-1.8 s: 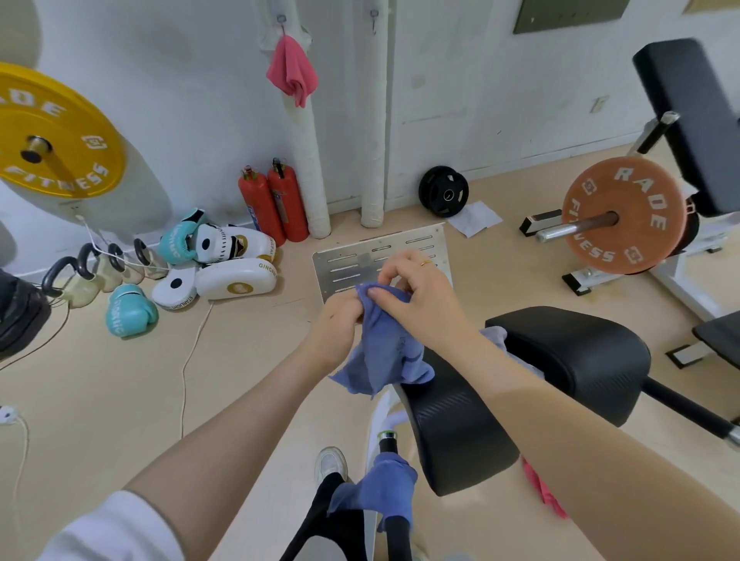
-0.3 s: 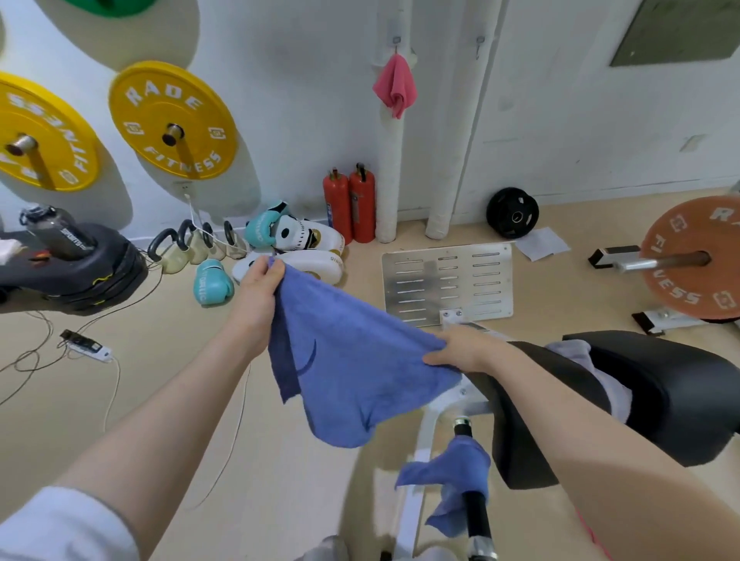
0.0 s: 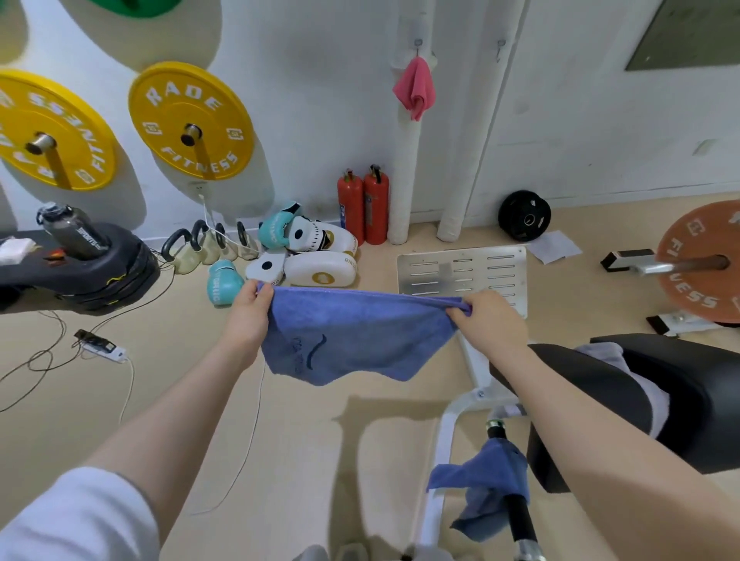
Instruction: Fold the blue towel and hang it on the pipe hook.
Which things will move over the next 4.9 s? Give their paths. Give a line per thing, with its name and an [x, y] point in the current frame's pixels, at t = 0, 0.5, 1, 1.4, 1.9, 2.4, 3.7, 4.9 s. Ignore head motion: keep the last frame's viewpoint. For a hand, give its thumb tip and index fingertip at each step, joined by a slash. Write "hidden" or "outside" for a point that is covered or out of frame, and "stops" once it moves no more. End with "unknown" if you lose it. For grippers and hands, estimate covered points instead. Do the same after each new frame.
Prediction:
blue towel: [358, 331] [326, 357] [351, 382] [381, 386] [458, 345] [579, 337] [612, 390] [588, 388]
left hand: [272, 281]/[269, 298] [276, 279]/[283, 290] [356, 307]/[355, 317] [400, 329]/[403, 331] [452, 291]/[464, 284] [519, 295]/[535, 278] [584, 428]/[604, 432] [570, 384]/[568, 385]
right hand: [455, 306]/[466, 323] [385, 310]/[387, 308] [368, 316]/[354, 314] [385, 316]/[403, 324] [478, 351]/[486, 354] [619, 288]/[660, 297] [667, 423]/[669, 422] [616, 388]/[599, 380]

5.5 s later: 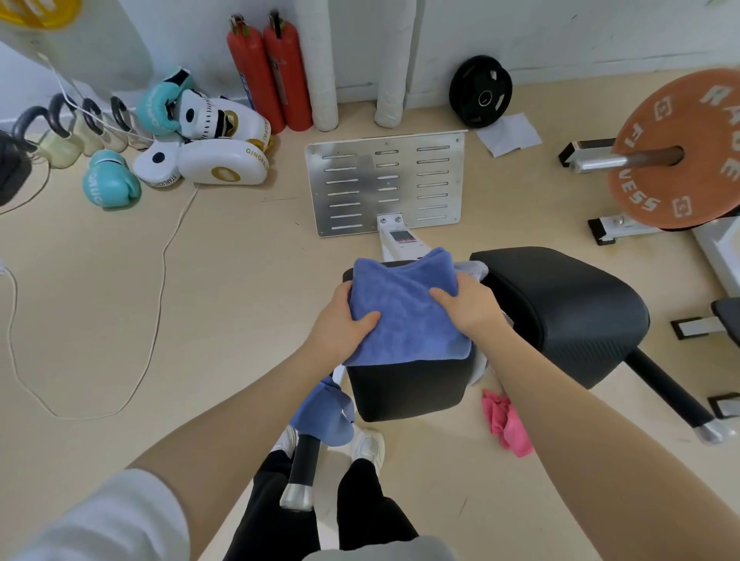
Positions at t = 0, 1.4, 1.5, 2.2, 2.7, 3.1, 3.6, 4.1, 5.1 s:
blue towel: [405, 312] [76, 258] [58, 253] [107, 113] outside outside outside outside outside
left hand: [381, 308]/[358, 276] outside outside [50, 31]/[65, 17] outside outside outside outside outside
right hand: [434, 283]/[446, 279] [47, 222]/[7, 233] [16, 211]/outside [51, 38]/[81, 36] outside outside outside outside outside

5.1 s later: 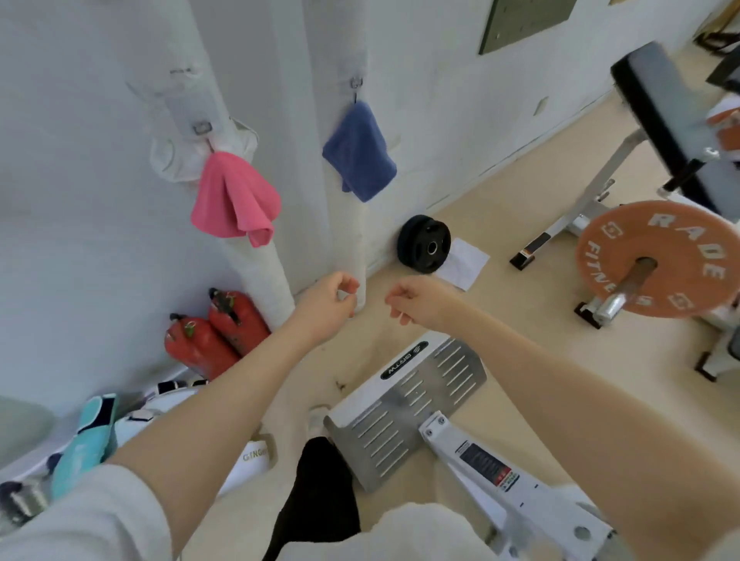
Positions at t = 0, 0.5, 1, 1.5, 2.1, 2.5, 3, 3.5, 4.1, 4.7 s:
left hand: [352, 293]/[359, 286] [430, 547]/[439, 527] outside outside outside unknown
right hand: [389, 299]/[387, 307] [519, 535]/[516, 553] outside outside outside unknown

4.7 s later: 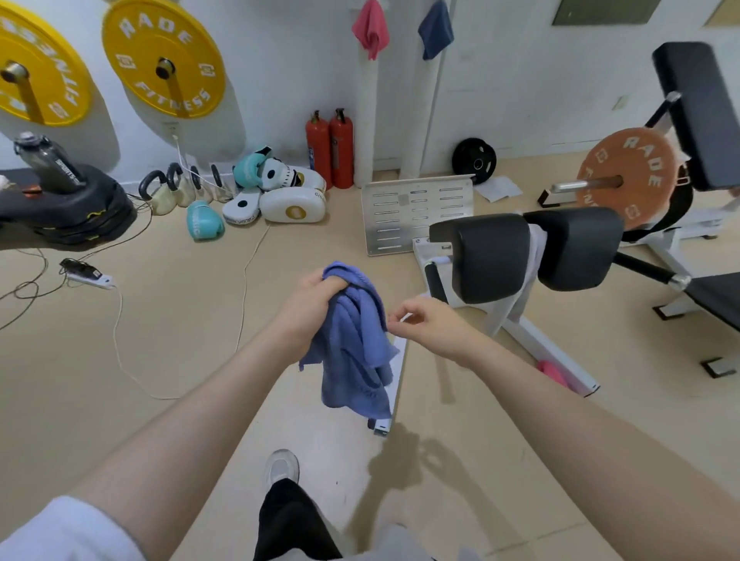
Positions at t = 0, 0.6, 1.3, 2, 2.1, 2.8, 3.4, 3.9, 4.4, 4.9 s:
blue towel: [353, 339] [380, 358] [297, 254] [205, 221] [196, 231] [265, 256] [334, 229] [377, 266] [419, 261] [416, 286]
left hand: [348, 278]/[359, 285] [357, 290]/[369, 278] [281, 226]/[271, 228] [260, 183]/[262, 196] [264, 188]/[263, 202] [292, 209]/[300, 217] [345, 208]/[350, 199] [383, 211]/[399, 204] [363, 190]/[382, 186] [425, 278]/[411, 267]
right hand: [386, 327]/[387, 326] [418, 294]/[413, 272] [329, 215]/[325, 218] [253, 203]/[239, 189] [246, 211]/[237, 204] [276, 197]/[275, 197] [328, 201]/[334, 192] [383, 220]/[397, 234] [432, 286]/[445, 290] [484, 241]/[476, 248]

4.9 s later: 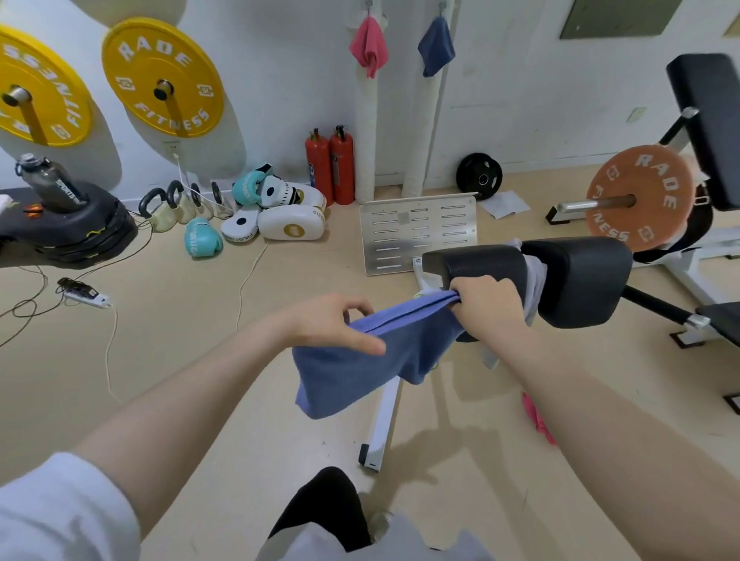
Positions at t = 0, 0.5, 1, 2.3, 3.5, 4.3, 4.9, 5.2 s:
blue towel: [376, 356] [376, 300] [383, 237] [510, 243] [480, 243] [480, 235] stops
left hand: [388, 345]/[377, 327] [338, 251]/[327, 268] [368, 223]/[355, 230] [490, 273]/[483, 279] [441, 259]/[451, 264] [465, 241]/[466, 248] [471, 235]/[472, 240] [471, 231]/[469, 237]
right hand: [464, 292]/[456, 299] [429, 259]/[442, 263] [464, 201]/[463, 203] [562, 244]/[573, 245] [471, 246]/[468, 256] [485, 239]/[480, 228] [494, 228]/[490, 227] [484, 216]/[480, 221]

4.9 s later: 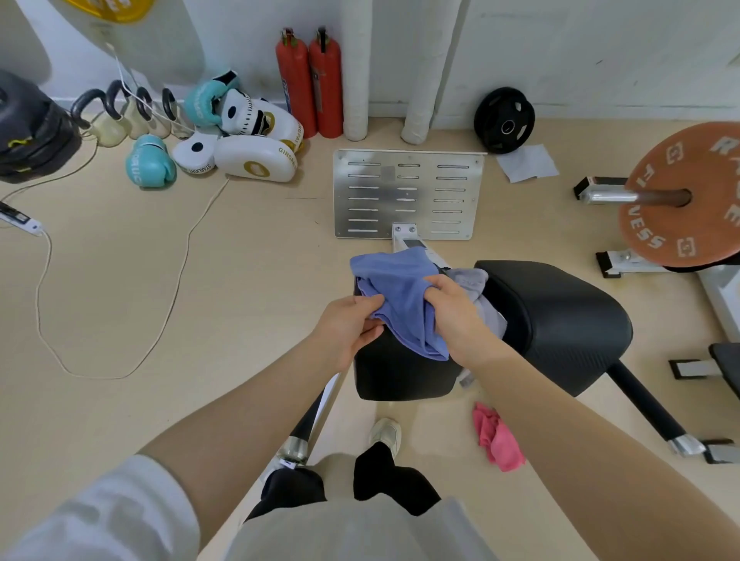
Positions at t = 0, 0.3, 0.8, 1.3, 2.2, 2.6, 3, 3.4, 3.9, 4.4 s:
blue towel: [402, 296] [399, 297] [399, 294] [398, 299] [344, 321] [311, 396] [297, 410] [294, 419] [305, 424] [381, 425]
left hand: [383, 294]/[380, 303] [380, 290]/[373, 302] [387, 281]/[377, 255] [387, 275]/[398, 262] [288, 281]/[302, 293] [232, 342]/[238, 363] [218, 369]/[227, 393] [225, 380]/[228, 409] [225, 372]/[230, 396] [324, 395]/[332, 406]
right hand: [421, 287]/[412, 289] [398, 278]/[400, 274] [396, 274]/[378, 265] [393, 275]/[386, 267] [410, 321]/[404, 295] [394, 381]/[352, 345] [377, 395]/[339, 346] [359, 415]/[331, 381] [392, 399]/[393, 411] [475, 397]/[463, 391]

